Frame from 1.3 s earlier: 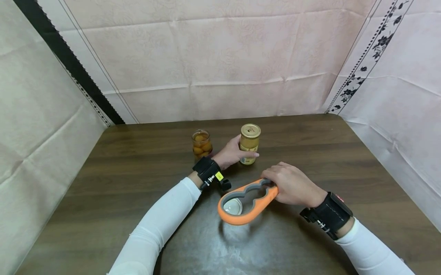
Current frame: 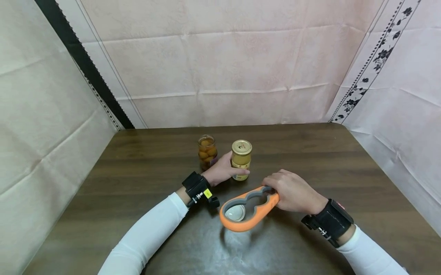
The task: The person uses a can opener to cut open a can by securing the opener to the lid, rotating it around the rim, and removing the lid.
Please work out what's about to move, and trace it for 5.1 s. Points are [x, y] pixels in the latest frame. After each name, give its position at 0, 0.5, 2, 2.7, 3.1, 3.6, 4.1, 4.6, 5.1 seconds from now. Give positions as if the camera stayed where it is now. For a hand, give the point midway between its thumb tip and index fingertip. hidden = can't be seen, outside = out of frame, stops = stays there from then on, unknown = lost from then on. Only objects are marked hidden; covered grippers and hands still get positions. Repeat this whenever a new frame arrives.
orange and gray jar opener: [252, 207] [251, 209] [250, 210] [244, 210] [236, 207] [220, 194] [212, 186] [207, 185] [202, 186]
glass jar of yellow fruit: [240, 163] [234, 167] [214, 183] [209, 192] [209, 195] stops
gold metal jar lid: [242, 147] [235, 152] [214, 167] [208, 177] [208, 180] stops
left hand: [247, 163] [240, 168] [223, 185] [218, 194] [218, 196] [222, 190] [220, 173] [213, 171] [208, 178]
right hand: [264, 193] [263, 195] [262, 196] [253, 191] [246, 186] [234, 172] [227, 165] [224, 165] [220, 166]

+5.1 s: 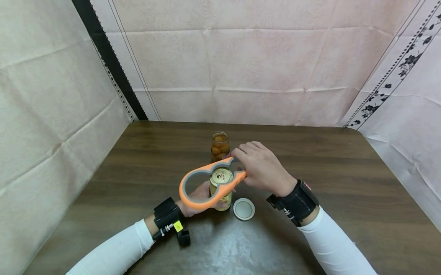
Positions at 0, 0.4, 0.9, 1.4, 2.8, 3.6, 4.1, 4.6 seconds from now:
left hand: [222, 174] [231, 185] [225, 183] [226, 183] [230, 188] stops
right hand: [234, 163] [234, 163] [235, 165] [237, 166] [239, 179] [240, 173] stops

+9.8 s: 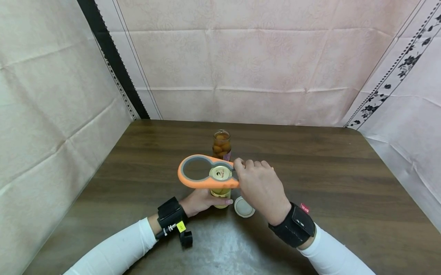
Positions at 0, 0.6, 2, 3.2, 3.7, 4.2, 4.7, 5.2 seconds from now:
right hand: [241, 170] [243, 171] [244, 167] [238, 170] [239, 166] [238, 164] [236, 163] [234, 163]

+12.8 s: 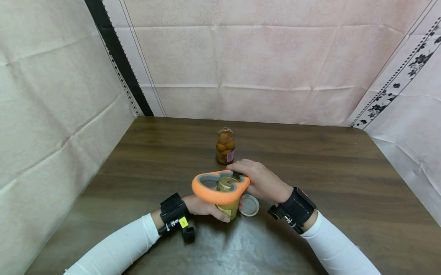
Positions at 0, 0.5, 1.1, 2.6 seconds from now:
orange and gray jar opener: [222, 186] [221, 181] [224, 168] [252, 161]
gold metal jar lid: [229, 183] [228, 181] [230, 175] [255, 167]
right hand: [225, 179] [226, 180] [232, 180] [256, 188]

